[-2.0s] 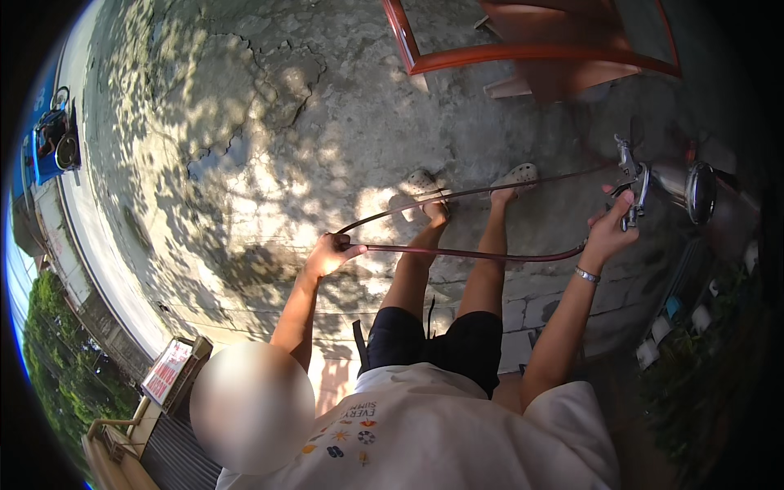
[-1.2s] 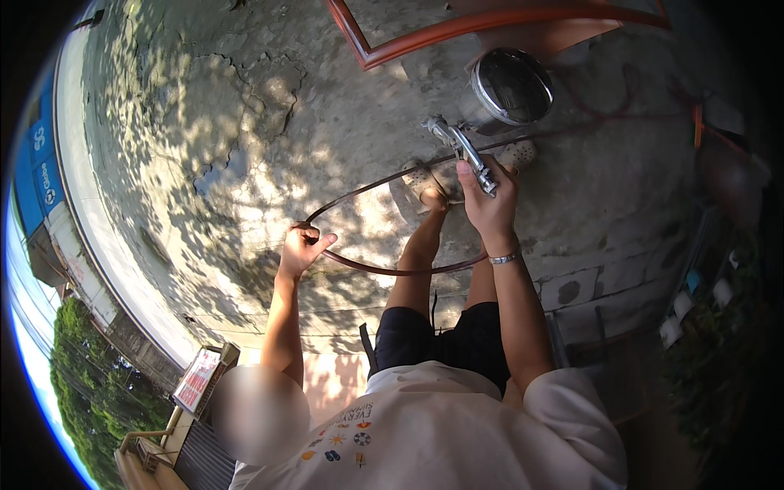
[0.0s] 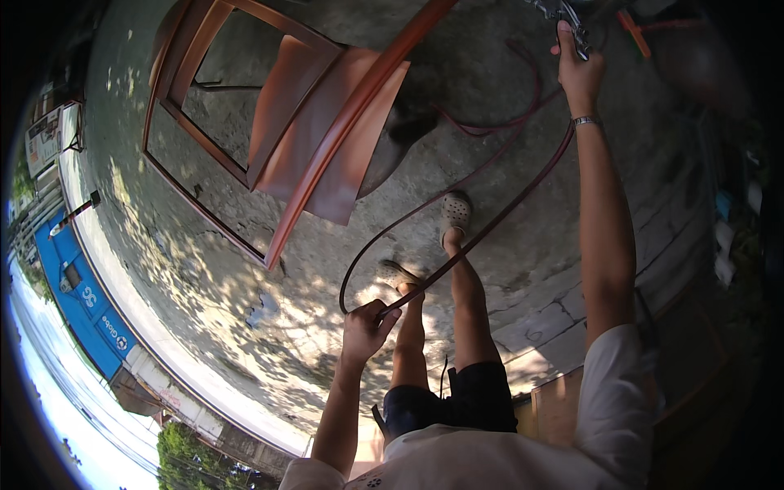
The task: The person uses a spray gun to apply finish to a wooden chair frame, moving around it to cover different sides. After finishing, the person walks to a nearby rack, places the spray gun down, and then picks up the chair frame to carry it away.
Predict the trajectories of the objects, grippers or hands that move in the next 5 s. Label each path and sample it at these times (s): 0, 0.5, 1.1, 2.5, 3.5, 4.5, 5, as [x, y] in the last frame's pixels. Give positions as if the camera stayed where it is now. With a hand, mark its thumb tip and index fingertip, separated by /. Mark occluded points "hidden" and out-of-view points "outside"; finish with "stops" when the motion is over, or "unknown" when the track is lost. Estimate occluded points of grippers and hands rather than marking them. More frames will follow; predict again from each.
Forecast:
chrome spray gun with paint cup: [566, 15] [538, 43] [452, 158] [308, 315] [446, 138] [579, 25] [458, 143]
dark red air hose: [397, 305] [371, 305] [331, 340] [314, 359] [341, 327] [376, 285] [342, 331]
left hand: [398, 310]/[382, 317] [370, 310]/[358, 319] [332, 344]/[322, 346] [314, 364]/[306, 357] [341, 332]/[328, 331] [374, 294]/[366, 295] [339, 337]/[334, 334]
right hand: [559, 25]/[557, 44] [531, 55]/[526, 72] [432, 194]/[437, 199] [312, 341]/[321, 332] [433, 168]/[437, 168] outside/[550, 25] [444, 176]/[444, 182]

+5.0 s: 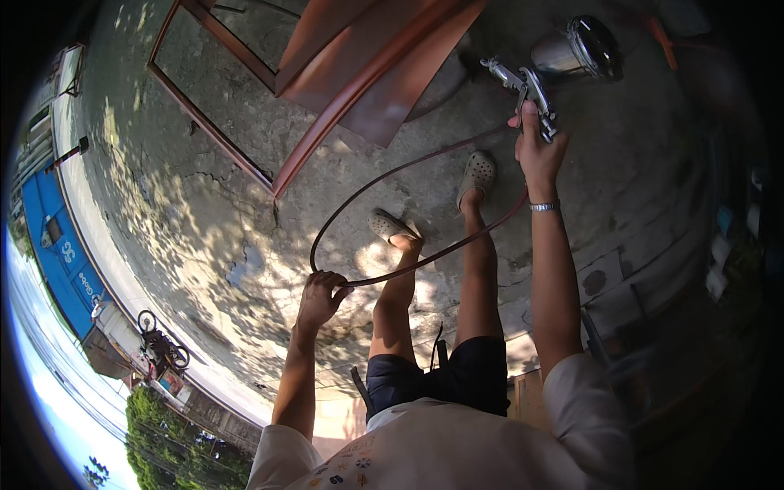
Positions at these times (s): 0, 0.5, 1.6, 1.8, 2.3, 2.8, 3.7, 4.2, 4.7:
chrome spray gun with paint cup: [541, 76] [397, 194] [400, 135] [451, 90] [569, 5] outside [485, 72] [347, 178] [306, 259]
dark red air hose: [355, 283] [315, 297] [333, 291] [347, 280] [388, 254] [439, 225] [351, 287] [326, 300] [347, 308]
left hand: [352, 290]/[345, 286] [303, 298]/[300, 290] [325, 293]/[320, 285] [338, 282]/[333, 276] [379, 260]/[371, 255] [433, 234]/[425, 228] [340, 291]/[338, 285] [314, 298]/[311, 293] [334, 307]/[333, 300]
right hand: [526, 103]/[517, 114] [381, 233]/[392, 234] [384, 186]/[404, 195] [435, 137]/[450, 148] [555, 29]/[556, 51] outside [473, 118]/[479, 137] [343, 227]/[360, 226] [314, 318]/[327, 305]

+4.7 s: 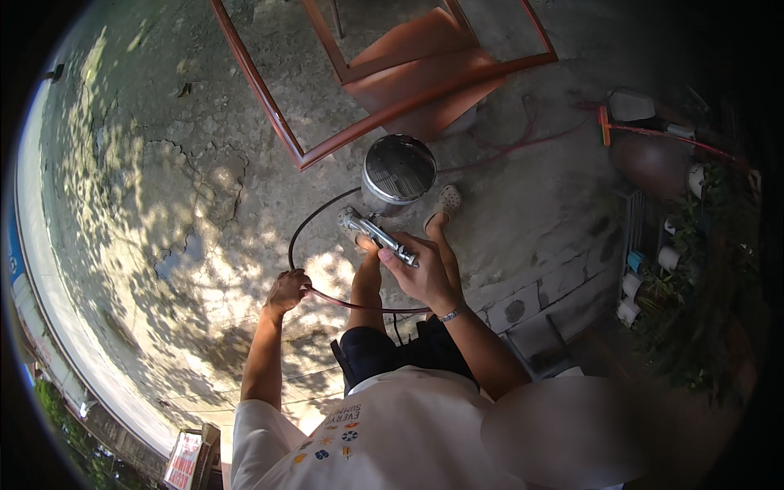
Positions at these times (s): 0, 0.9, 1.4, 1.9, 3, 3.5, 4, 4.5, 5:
chrome spray gun with paint cup: [385, 202] [677, 152] [657, 94] [603, 81] [397, 139] [353, 130] [457, 82] [553, 59] [604, 52]
dark red air hose: [321, 295] [475, 255] [478, 225] [437, 232] [340, 293] [340, 295] [365, 275] [419, 240] [454, 215]
left hand: [307, 292]/[309, 286] [476, 260]/[466, 254] [475, 230]/[461, 225] [436, 236]/[423, 231] [334, 294]/[326, 285] [333, 297]/[327, 287] [358, 278]/[350, 271] [411, 244]/[401, 237] [453, 220]/[440, 214]
right hand: [380, 252]/[384, 247] [668, 163]/[654, 173] [652, 99]/[642, 114] [597, 95]/[593, 117] [392, 181]/[403, 187] [350, 169]/[368, 180] [450, 108]/[456, 121] [546, 75]/[548, 99] [595, 61]/[595, 81]

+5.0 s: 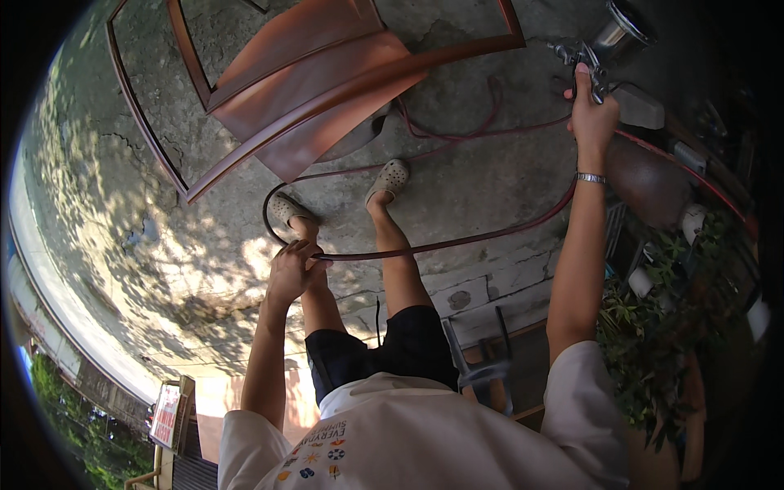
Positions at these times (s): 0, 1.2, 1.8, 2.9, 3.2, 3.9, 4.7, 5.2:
chrome spray gun with paint cup: [598, 51] [220, 166] [185, 237] [698, 355] [729, 304] hidden hidden hidden
dark red air hose: [333, 257] [262, 310] [266, 317] [411, 229] [418, 209] [498, 134] [568, 98] [580, 94]
left hand: [329, 264]/[319, 254] [258, 314]/[252, 305] [262, 321]/[257, 314] [398, 235]/[386, 228] [408, 219]/[393, 213] [498, 171]/[482, 171] [578, 142]/[562, 146] [607, 144]/[594, 151]
right hand: [577, 63]/[572, 93] [221, 203]/[250, 209] [200, 295]/[221, 287] [673, 375]/[663, 363] [712, 322]/[700, 312] unknown

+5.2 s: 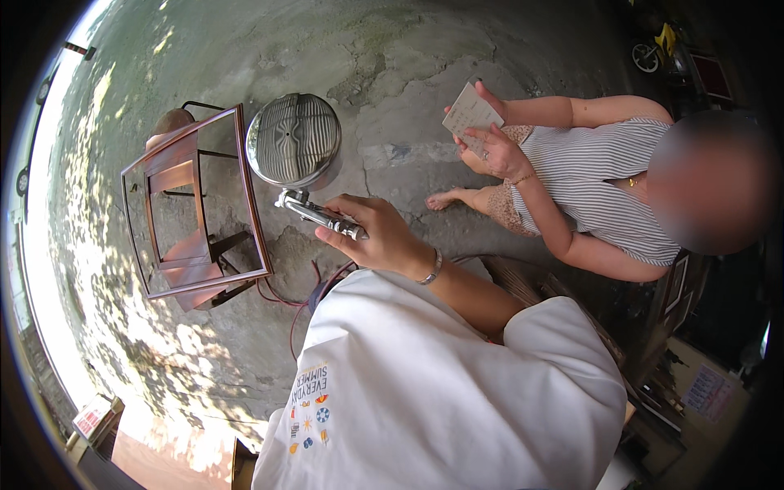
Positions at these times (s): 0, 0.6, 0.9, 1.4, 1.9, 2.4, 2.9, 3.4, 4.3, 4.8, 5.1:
chrome spray gun with paint cup: [299, 178] [249, 219] [243, 233] [226, 212] [201, 206] [219, 225] [235, 243] [237, 246] [252, 243] [257, 240] [258, 218]
dark red air hose: [314, 300] [325, 319] [321, 327] [329, 333] [341, 330] [337, 325] [329, 326] [328, 325] [332, 326] [333, 326] [336, 331]
left hand: [325, 334]/[320, 337] [324, 334]/[323, 337] [318, 337]/[317, 340] [327, 342]/[325, 346] [342, 338]/[341, 340] [337, 333]/[336, 335] [329, 333]/[326, 336] [328, 333]/[325, 336] [332, 333]/[328, 336] [335, 332]/[328, 333] [337, 338]/[329, 339]
right hand: [319, 236]/[331, 219] [259, 272]/[268, 252] [256, 286]/[264, 268] [245, 254]/[254, 238] [227, 239]/[239, 223] [246, 266]/[256, 252] [261, 288]/[271, 271] [263, 289]/[273, 272] [278, 289]/[285, 269] [280, 285]/[288, 265] [279, 263]/[286, 247]

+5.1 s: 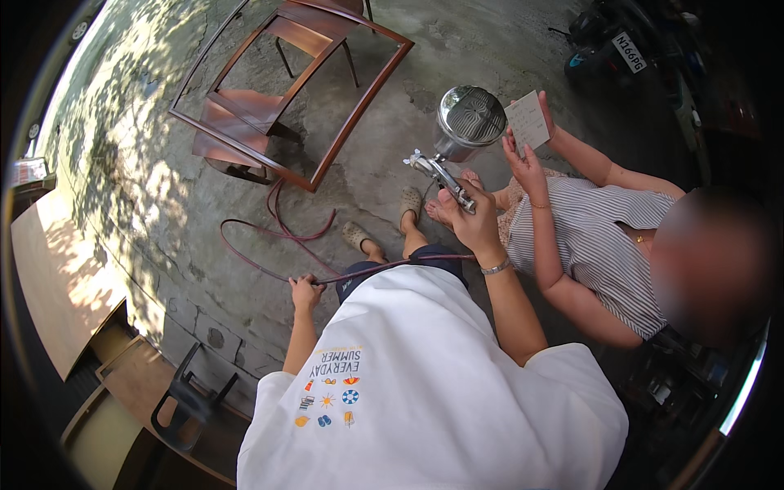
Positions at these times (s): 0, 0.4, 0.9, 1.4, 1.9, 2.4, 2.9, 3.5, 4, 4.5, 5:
chrome spray gun with paint cup: [453, 147] [454, 129] [451, 98] [454, 63] [450, 69] [414, 126] [381, 171] [346, 203] [350, 155] [330, 141] [259, 166]
dark red air hose: [328, 281] [317, 285] [327, 273] [362, 245] [345, 254] [299, 282] [292, 298] [296, 303] [320, 308] [324, 301] [272, 298]
left hand: [325, 287]/[316, 282] [314, 291]/[303, 286] [329, 277]/[312, 281] [365, 248]/[347, 254] [349, 256]/[333, 263] [303, 285]/[286, 289] [296, 301]/[281, 304] [300, 307]/[285, 309] [316, 314]/[306, 314] [320, 306]/[312, 305] [265, 306]/[257, 302]
right hand: [439, 192]/[443, 186] [439, 161]/[443, 164] [439, 119]/[444, 131] [448, 75]/[450, 85] [441, 77]/[440, 87] [404, 141]/[406, 148] [376, 188]/[381, 192] [357, 222]/[360, 219] [362, 182]/[367, 182] [341, 177]/[349, 169] [256, 216]/[269, 200]

